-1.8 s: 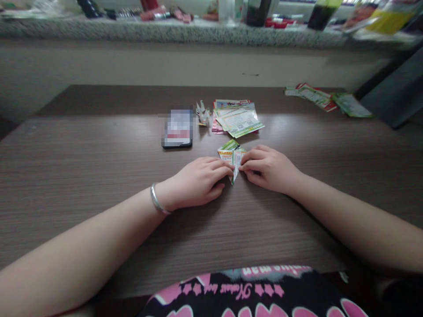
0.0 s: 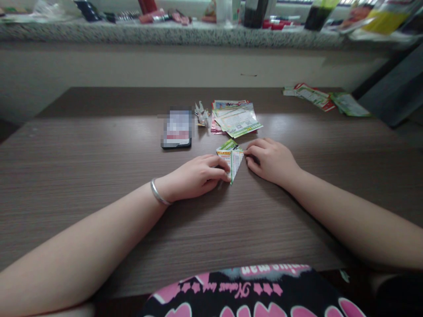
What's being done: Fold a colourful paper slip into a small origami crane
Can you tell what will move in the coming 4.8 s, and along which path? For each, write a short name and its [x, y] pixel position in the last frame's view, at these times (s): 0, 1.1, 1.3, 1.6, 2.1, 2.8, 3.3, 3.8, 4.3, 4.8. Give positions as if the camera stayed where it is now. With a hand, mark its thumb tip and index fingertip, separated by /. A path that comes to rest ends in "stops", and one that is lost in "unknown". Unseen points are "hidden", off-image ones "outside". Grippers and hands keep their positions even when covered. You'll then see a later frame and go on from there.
green and white printed paper slip: [230, 158] [233, 161] [235, 162] [234, 165] [232, 172] [232, 169] [235, 166] [233, 163] stops
left hand: [220, 179]/[230, 184] [219, 178]/[230, 184] [218, 177]/[230, 184] [221, 177]/[230, 168] [220, 173]/[229, 160] [223, 174]/[225, 170] [220, 174]/[223, 174] [213, 166]/[218, 161] stops
right hand: [248, 158]/[247, 157] [246, 162]/[239, 147] [243, 170]/[239, 154] [242, 175]/[241, 166] [241, 182]/[238, 172] [243, 170]/[236, 162] [251, 164]/[243, 163] [251, 173]/[245, 165] [253, 163]/[251, 165] [251, 166]/[248, 165]

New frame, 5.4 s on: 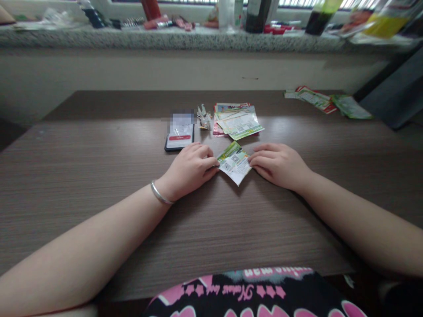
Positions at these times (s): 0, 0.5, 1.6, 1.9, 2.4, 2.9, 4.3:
left hand: [219, 169]/[217, 166] [217, 164]/[213, 166] [221, 168]/[210, 168] [219, 166]/[209, 167] [218, 165]/[221, 168] [225, 178]/[222, 173] [230, 181]/[221, 181]
right hand: [254, 167]/[251, 167] [255, 163]/[255, 166] [244, 168]/[244, 160] [247, 168]/[243, 153] [248, 173]/[247, 173] [248, 179]/[246, 177] [243, 180]/[242, 181]

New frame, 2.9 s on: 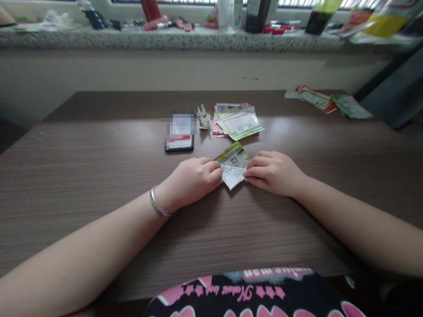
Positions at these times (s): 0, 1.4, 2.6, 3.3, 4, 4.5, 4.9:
left hand: [225, 180]/[222, 174] [230, 183]/[221, 183] [224, 173]/[221, 176] [223, 171]/[220, 171] stops
right hand: [248, 180]/[246, 178] [243, 182]/[242, 182] [245, 178]/[239, 176] stops

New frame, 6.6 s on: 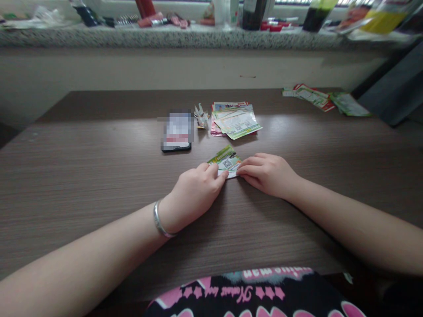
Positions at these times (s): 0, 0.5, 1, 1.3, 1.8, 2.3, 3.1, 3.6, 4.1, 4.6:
left hand: [218, 181]/[224, 176] [225, 184]/[225, 177] [226, 185]/[231, 176] [226, 187]/[231, 176] [225, 188]/[232, 177] [221, 189]/[232, 178] [220, 188]/[231, 177] [221, 187]/[232, 176] [223, 188]/[238, 177] [213, 186]/[226, 181]
right hand: [242, 176]/[238, 175] [241, 175]/[238, 175] [245, 175]/[239, 175] [245, 175]/[240, 176] [246, 178]/[237, 177] [251, 174]/[248, 177] [263, 171]/[259, 176] [250, 180]/[241, 180] stops

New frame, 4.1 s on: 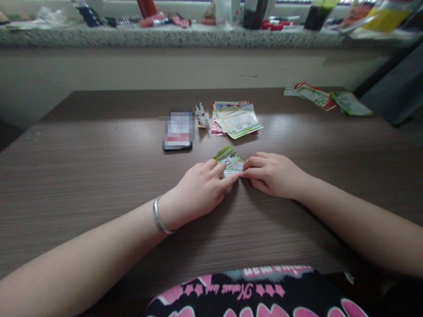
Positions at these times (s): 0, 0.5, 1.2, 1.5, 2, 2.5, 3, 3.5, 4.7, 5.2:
green and white printed paper slip: [229, 162] [229, 163] [229, 164] [228, 164] [230, 165] [232, 166] [236, 173] [243, 160] [248, 168] [248, 168]
left hand: [224, 187]/[238, 176] [213, 185]/[227, 180] [207, 183]/[221, 186] [206, 184]/[218, 187] [209, 184]/[214, 185] [216, 184]/[218, 182] [225, 185]/[223, 174] [226, 185]/[234, 172] [228, 191]/[239, 178] [230, 195]/[240, 178]
right hand: [249, 178]/[242, 178] [250, 177]/[243, 178] [252, 178]/[243, 178] [252, 178]/[243, 178] [263, 174]/[255, 178] [262, 165]/[253, 167] [255, 170]/[244, 170] [251, 177]/[245, 175] [254, 170]/[254, 171] [246, 174]/[252, 174]

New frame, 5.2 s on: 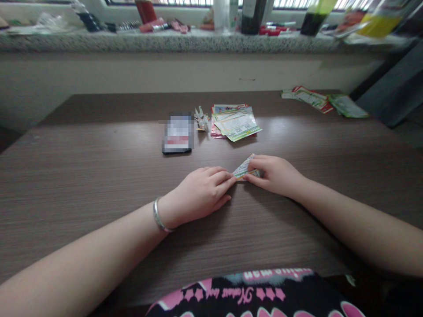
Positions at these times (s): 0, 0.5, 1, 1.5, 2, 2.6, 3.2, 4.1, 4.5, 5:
left hand: [229, 197]/[239, 181] [228, 192]/[237, 182] [227, 190]/[234, 182] [228, 189]/[232, 183] [223, 190]/[228, 184] [216, 186]/[222, 186] [222, 190]/[233, 186] [225, 194]/[239, 188] [228, 195]/[241, 185] [229, 196]/[240, 187]

